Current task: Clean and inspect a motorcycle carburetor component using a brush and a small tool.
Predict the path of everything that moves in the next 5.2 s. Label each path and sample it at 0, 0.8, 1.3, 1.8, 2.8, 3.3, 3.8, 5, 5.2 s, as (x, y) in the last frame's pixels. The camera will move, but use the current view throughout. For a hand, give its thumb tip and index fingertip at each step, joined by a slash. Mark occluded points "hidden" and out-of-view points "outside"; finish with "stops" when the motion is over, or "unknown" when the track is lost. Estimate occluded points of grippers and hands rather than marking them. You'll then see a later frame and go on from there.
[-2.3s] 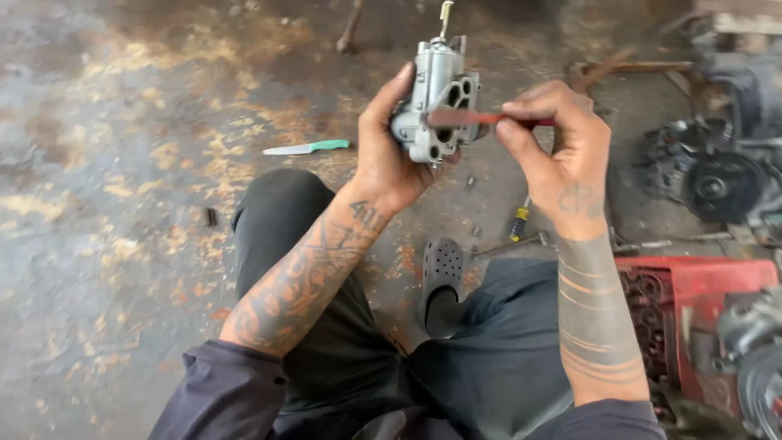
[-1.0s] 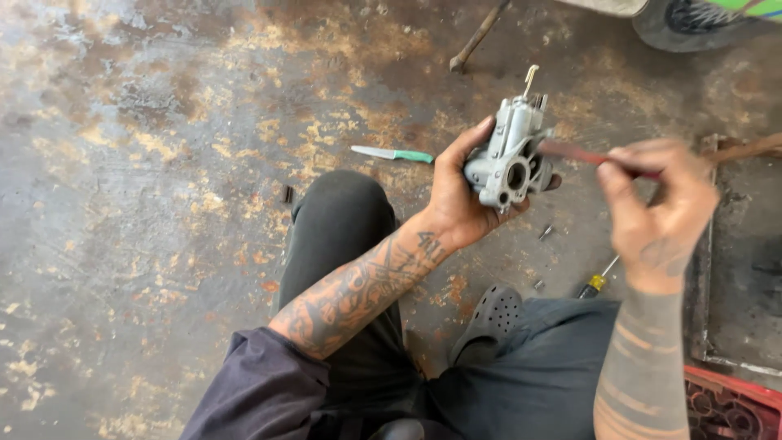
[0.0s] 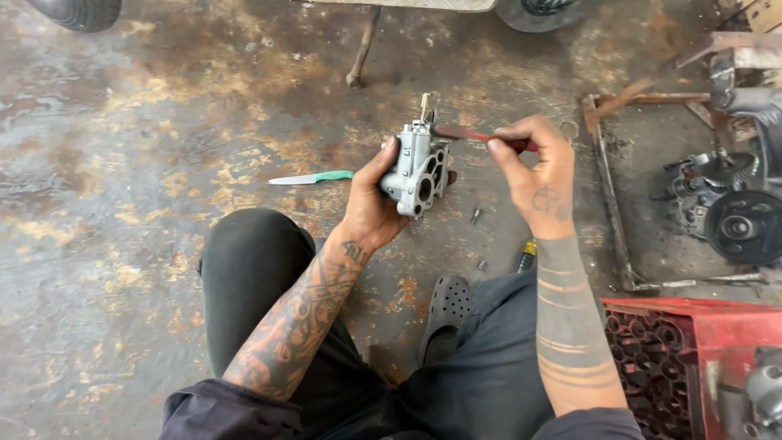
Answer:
silver metal carburetor: (418, 169) (413, 168) (415, 171) (407, 185) (412, 187) (423, 194) (426, 188) (421, 183) (416, 177)
red-handled wire brush: (484, 138) (468, 167) (472, 162) (614, 119) (487, 156) (474, 164) (473, 158) (460, 155) (455, 150)
left hand: (388, 133)/(424, 144) (378, 132)/(420, 142) (386, 134)/(422, 143) (373, 139)/(444, 148) (379, 137)/(438, 143) (393, 141)/(422, 164) (402, 145)/(425, 165) (397, 147)/(424, 169) (390, 143)/(418, 164)
right hand: (487, 140)/(496, 135) (467, 166)/(475, 163) (468, 164)/(480, 160) (625, 120)/(611, 123) (470, 182)/(474, 165) (437, 204)/(457, 173) (440, 190)/(457, 166) (433, 181)/(444, 168) (416, 177)/(433, 158)

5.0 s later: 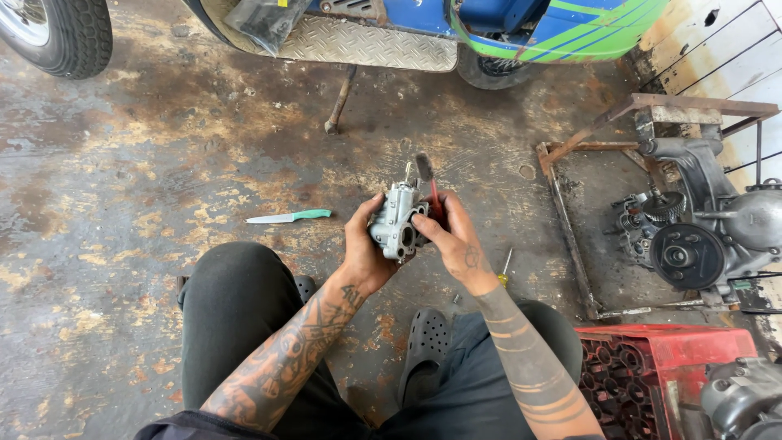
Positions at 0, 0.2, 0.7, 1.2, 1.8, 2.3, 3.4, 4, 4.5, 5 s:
silver metal carburetor: (398, 220) (394, 215) (392, 213) (394, 219) (389, 221) (380, 209) (381, 211) (387, 217) (392, 218) (398, 216)
red-handled wire brush: (434, 194) (429, 190) (446, 179) (480, 171) (482, 198) (441, 214) (421, 235) (446, 217) (420, 247) (455, 213)
left hand: (376, 186)/(402, 207) (370, 183)/(396, 203) (368, 183)/(397, 202) (367, 177)/(407, 193) (359, 187)/(386, 178) (341, 184)/(374, 186) (348, 174)/(395, 183) (352, 180)/(398, 189) (362, 177)/(404, 187) (366, 187)/(405, 192)
right hand: (410, 218)/(419, 206) (394, 214)/(409, 197) (406, 208)/(436, 175) (480, 181)/(461, 174) (481, 199)/(478, 195) (441, 215)/(447, 211) (425, 235)/(430, 228) (449, 219)/(451, 214) (423, 247)/(427, 239) (456, 216)/(460, 210)

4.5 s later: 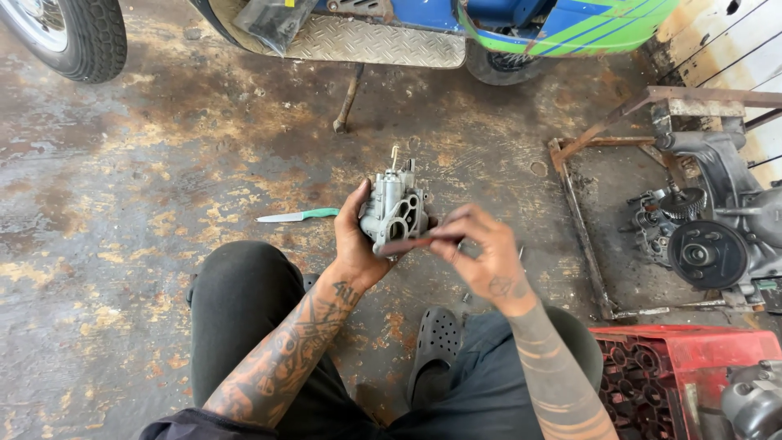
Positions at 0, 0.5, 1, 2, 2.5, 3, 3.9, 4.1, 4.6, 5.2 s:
red-handled wire brush: (424, 242) (459, 207) (451, 225) (468, 213) (448, 241) (458, 220) (449, 226) (453, 220) (442, 239) (452, 224)
left hand: (365, 172)/(408, 181) (369, 181)/(408, 186) (377, 189)/(403, 200) (381, 185)/(409, 200) (385, 182)/(418, 197) (383, 186)/(410, 200) (380, 184)/(407, 195) (378, 183)/(408, 195) (379, 176)/(410, 188) (371, 176)/(409, 185)
right hand: (427, 242)/(431, 234) (460, 210)/(465, 204) (452, 223)/(452, 218) (469, 216)/(468, 214) (446, 243)/(444, 240) (461, 221)/(461, 219) (450, 225)/(452, 218) (455, 218)/(457, 211) (446, 236)/(447, 229) (453, 225)/(454, 220)

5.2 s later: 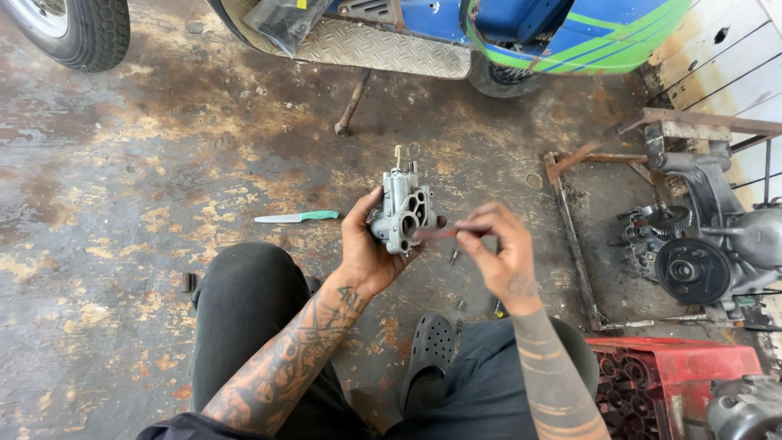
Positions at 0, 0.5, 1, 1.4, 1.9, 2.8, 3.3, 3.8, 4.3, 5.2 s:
silver metal carburetor: (402, 211) (400, 212) (401, 217) (403, 217) (406, 216) (400, 221) (403, 233) (432, 257) (487, 373) (524, 326)
red-handled wire brush: (452, 231) (436, 244) (463, 215) (447, 235) (480, 214) (461, 237) (453, 252) (490, 279) (619, 371) (688, 325)
left hand: (376, 180)/(412, 191) (373, 180)/(410, 192) (378, 181)/(414, 194) (376, 188)/(407, 198) (389, 178)/(411, 198) (406, 202)/(396, 186) (389, 204)/(405, 194) (416, 214)/(449, 232) (489, 327)/(520, 326) (547, 348)/(541, 272)
right hand: (453, 232)/(455, 227) (438, 244)/(439, 237) (463, 219)/(463, 217) (449, 235)/(451, 230) (474, 211)/(478, 210) (471, 237)/(472, 237) (458, 247)/(457, 260) (508, 265)/(504, 295) (664, 368)/(624, 385) (727, 335)/(655, 329)

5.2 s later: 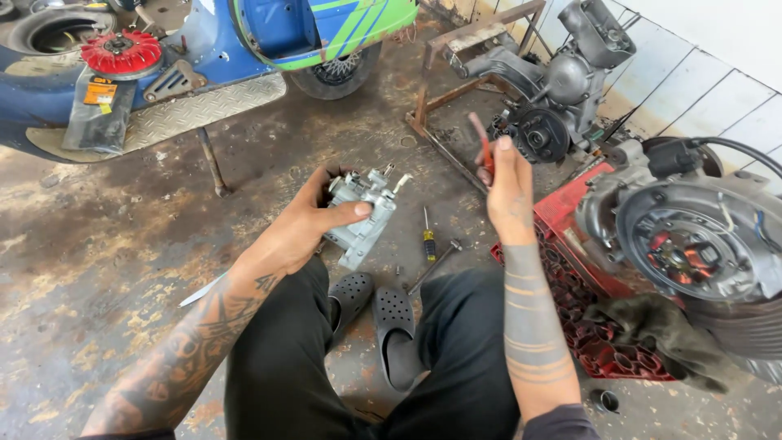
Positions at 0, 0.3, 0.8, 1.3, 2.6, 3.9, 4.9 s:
silver metal carburetor: (363, 213) (352, 172) (355, 220) (364, 229) (356, 237) stops
red-handled wire brush: (486, 147) (530, 119) (415, 214) (390, 225) (384, 228) stops
left hand: (373, 214)/(360, 171) (361, 194)/(347, 142) (359, 236)/(356, 203) (365, 243)/(361, 212) (364, 249)/(351, 221) stops
right hand: (506, 136)/(475, 164) (531, 132)/(520, 140) (421, 220)/(420, 217) (391, 230)/(391, 227) (386, 231)/(386, 232) stops

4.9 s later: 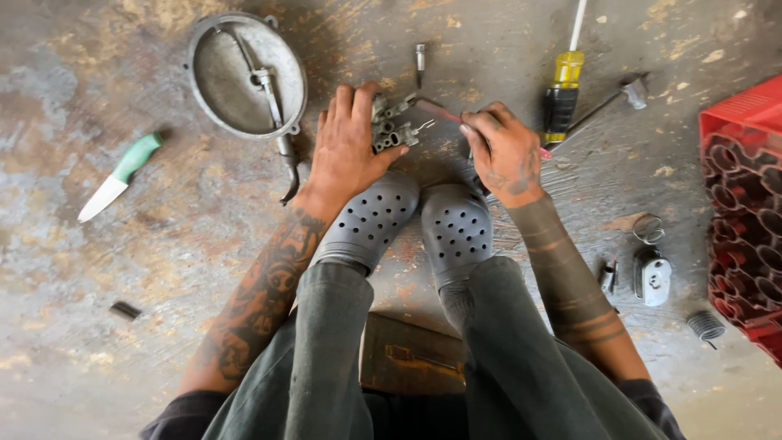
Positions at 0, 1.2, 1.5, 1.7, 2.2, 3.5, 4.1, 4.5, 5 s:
silver metal carburetor: (386, 125) (387, 125) (386, 126) (383, 124) (385, 122) (383, 116) (385, 123) (400, 115) (401, 99)
red-handled wire brush: (459, 120) (455, 117) (458, 115) (465, 111) (449, 125) (489, 101) (491, 119) stops
left hand: (398, 148)/(377, 86) (403, 147)/(378, 86) (401, 149)/(376, 88) (398, 147)/(374, 87) (400, 145)/(375, 84) (398, 141)/(374, 75) (394, 143)/(382, 80) (418, 121)/(400, 67) (392, 123)/(401, 55)
right hand: (466, 127)/(466, 120) (462, 127)/(463, 123) (465, 124)/(465, 118) (471, 119)/(471, 116) (457, 134)/(457, 130) (488, 123)/(494, 115) (490, 139)/(494, 131) stops

